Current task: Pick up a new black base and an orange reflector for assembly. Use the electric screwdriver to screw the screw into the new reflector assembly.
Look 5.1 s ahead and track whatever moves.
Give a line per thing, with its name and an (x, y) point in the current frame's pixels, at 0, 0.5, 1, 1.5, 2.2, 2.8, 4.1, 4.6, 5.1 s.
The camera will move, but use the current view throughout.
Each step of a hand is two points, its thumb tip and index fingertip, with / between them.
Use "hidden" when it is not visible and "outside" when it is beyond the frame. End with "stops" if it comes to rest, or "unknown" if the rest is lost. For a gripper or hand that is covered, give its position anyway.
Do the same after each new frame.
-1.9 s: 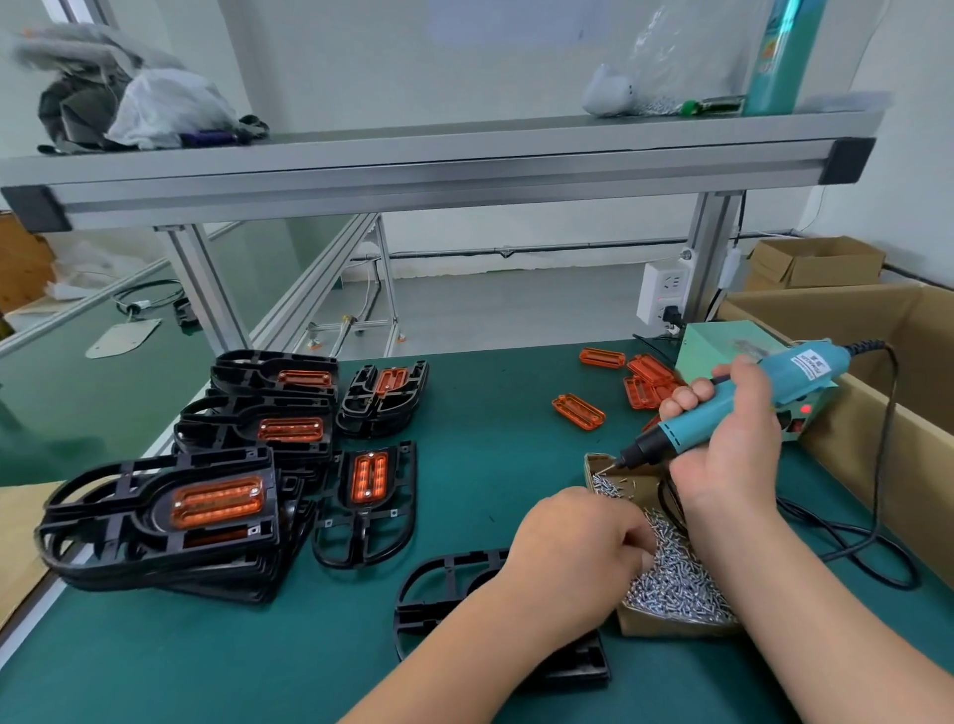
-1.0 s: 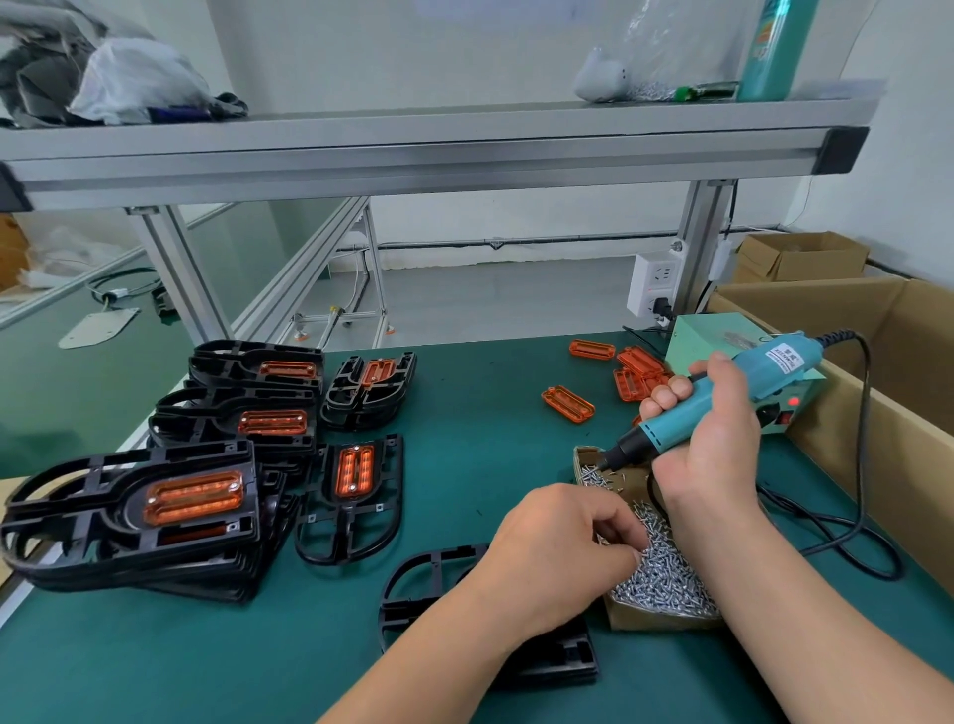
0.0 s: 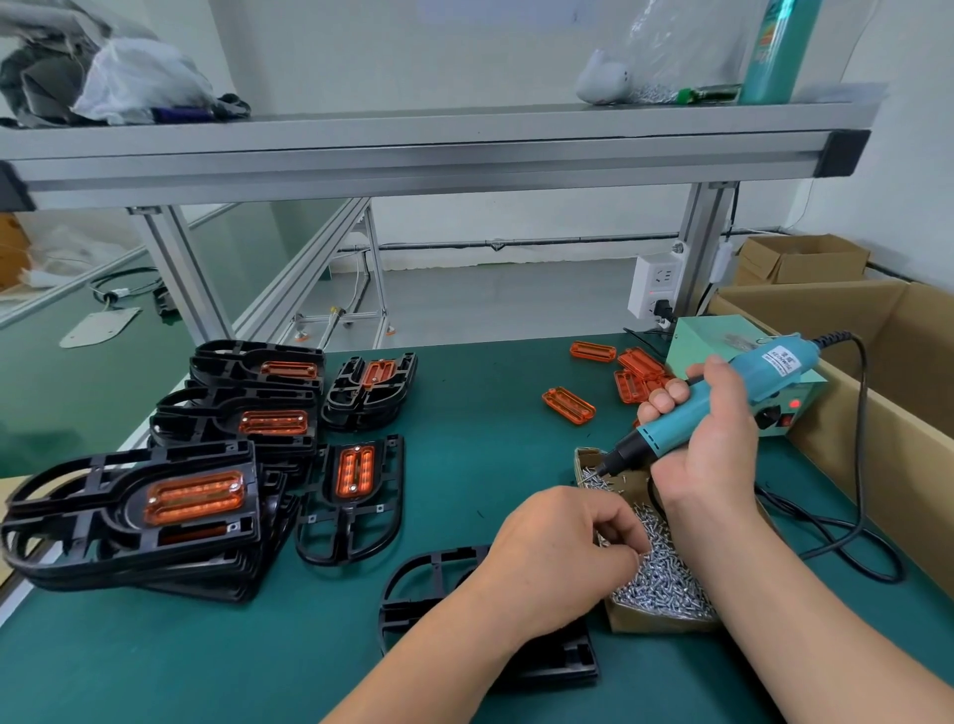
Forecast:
teal electric screwdriver: (708, 405) (711, 403) (706, 403) (702, 402) (699, 413) (699, 424) (683, 427) (674, 429) (666, 432)
small silver screw: hidden (610, 480) (551, 447) (495, 468) (521, 504) (542, 523) (543, 533) (540, 539) (546, 547)
left hand: (632, 554)/(649, 544) (607, 490)/(606, 475) (552, 459)/(548, 443) (493, 475)/(512, 465) (513, 508)/(518, 495) (532, 525)/(542, 517) (546, 540)/(550, 521) (543, 544)/(545, 523) (543, 548)/(547, 524)
right hand: (700, 359)/(690, 378) (699, 358)/(690, 377) (694, 359)/(685, 377) (685, 355)/(676, 371) (700, 354)/(676, 375) (702, 364)/(673, 385) (681, 373)/(656, 390) (664, 375)/(642, 392) (664, 378)/(636, 394)

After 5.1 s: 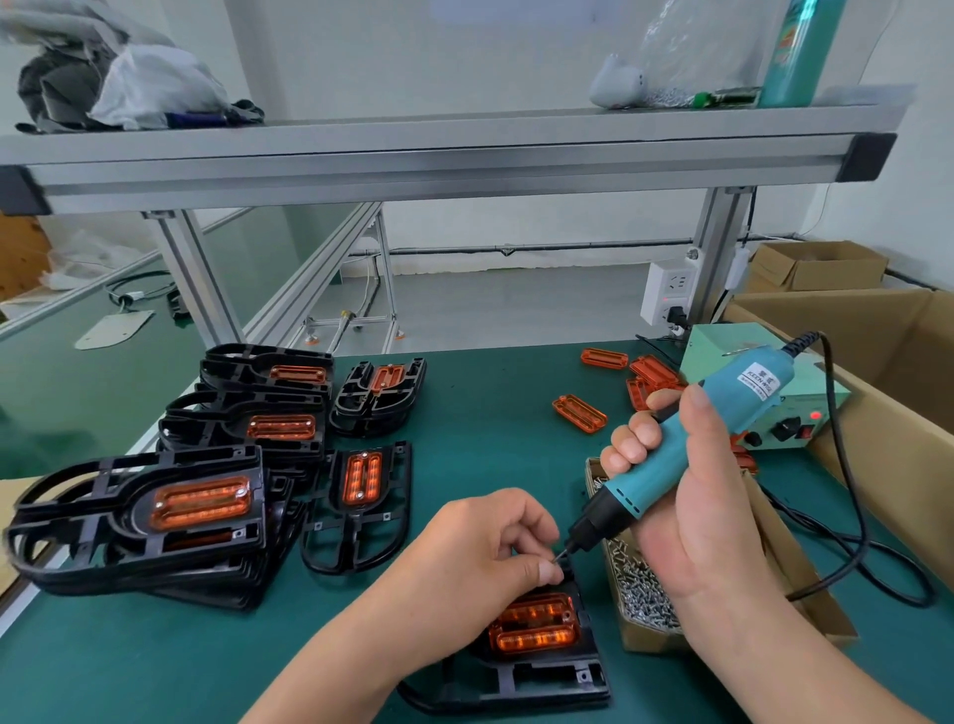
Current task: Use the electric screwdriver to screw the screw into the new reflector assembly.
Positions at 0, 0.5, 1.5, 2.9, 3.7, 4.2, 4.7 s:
teal electric screwdriver: (683, 445) (686, 443) (664, 448) (574, 455) (583, 462) (692, 423) (699, 429)
small silver screw: (556, 561) (567, 561) (566, 615) hidden hidden hidden hidden
left hand: (553, 562)/(558, 537) (553, 558)/(561, 519) (544, 594)/(529, 530) (539, 598)/(499, 572) (539, 592)/(509, 556) (518, 515)/(518, 485) (498, 504)/(510, 480)
right hand: (680, 388)/(651, 404) (678, 388)/(653, 405) (629, 416)/(613, 428) (511, 468)/(520, 484) (521, 472)/(526, 481) (683, 369)/(660, 393) (691, 376)/(672, 396)

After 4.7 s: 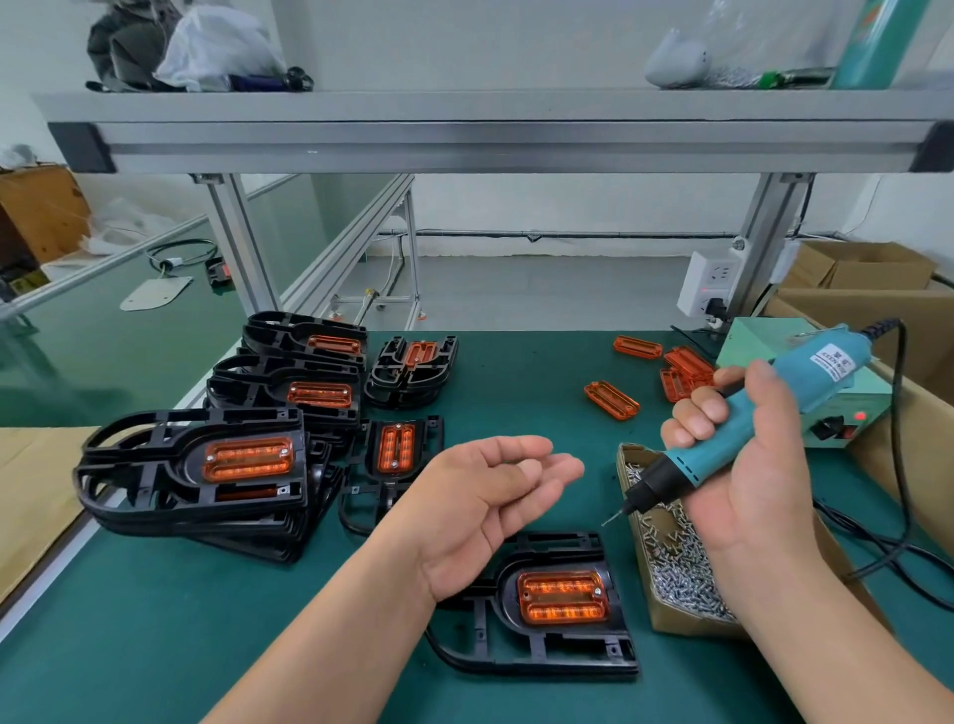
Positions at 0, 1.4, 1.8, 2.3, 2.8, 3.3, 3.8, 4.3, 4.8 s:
teal electric screwdriver: (745, 418) (772, 416) (765, 417) (763, 417) (765, 413) (754, 421) (706, 421) (624, 425) (582, 431)
small silver screw: hidden (598, 520) (600, 522) (596, 512) (593, 508) (598, 517) (562, 547) (517, 590) hidden
left hand: (535, 479)/(547, 457) (593, 518)/(603, 510) (595, 520)/(606, 513) (590, 514)/(598, 502) (585, 512)/(594, 499) (580, 518)/(600, 506) (514, 484)/(528, 466) (517, 535)/(517, 522) (512, 540)/(493, 553)
right hand: (740, 364)/(719, 383) (787, 352)/(755, 370) (776, 354)/(745, 374) (805, 350)/(741, 370) (804, 352)/(743, 368) (779, 359)/(731, 377) (717, 360)/(675, 382) (600, 402)/(574, 412) (527, 424)/(515, 426)

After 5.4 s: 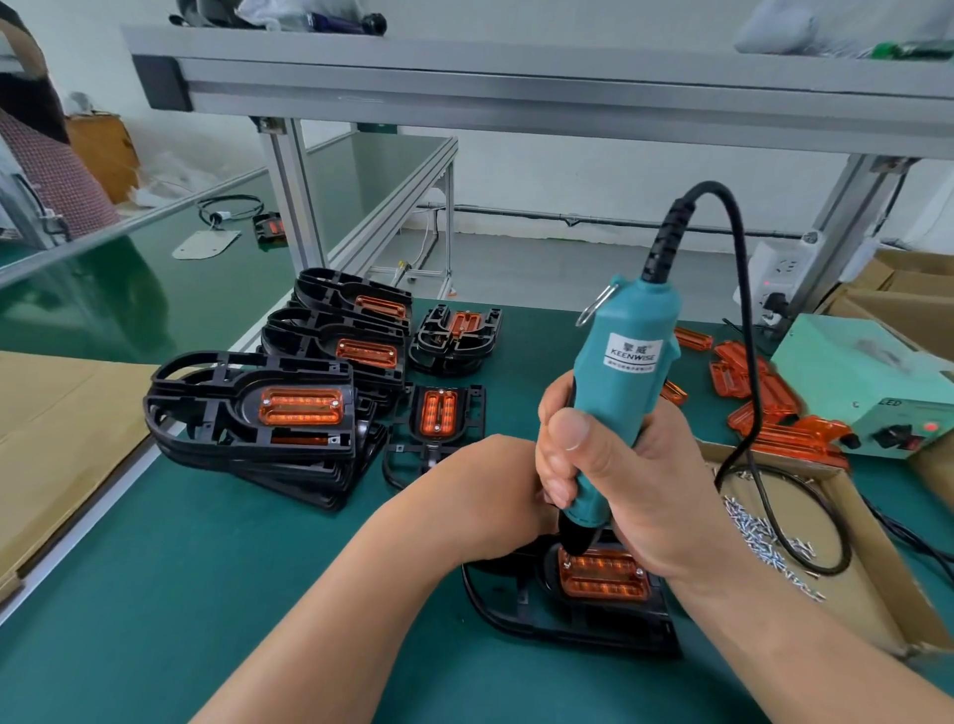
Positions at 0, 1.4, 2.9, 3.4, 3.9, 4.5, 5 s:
teal electric screwdriver: (619, 406) (647, 412) hidden (841, 464) (753, 497) (750, 503) (763, 504)
black base with orange reflector: (568, 585) (568, 585) (568, 585) (568, 585) (568, 578) (573, 569) (468, 422)
right hand: (551, 402)/(550, 426) (597, 388)/(577, 418) unknown

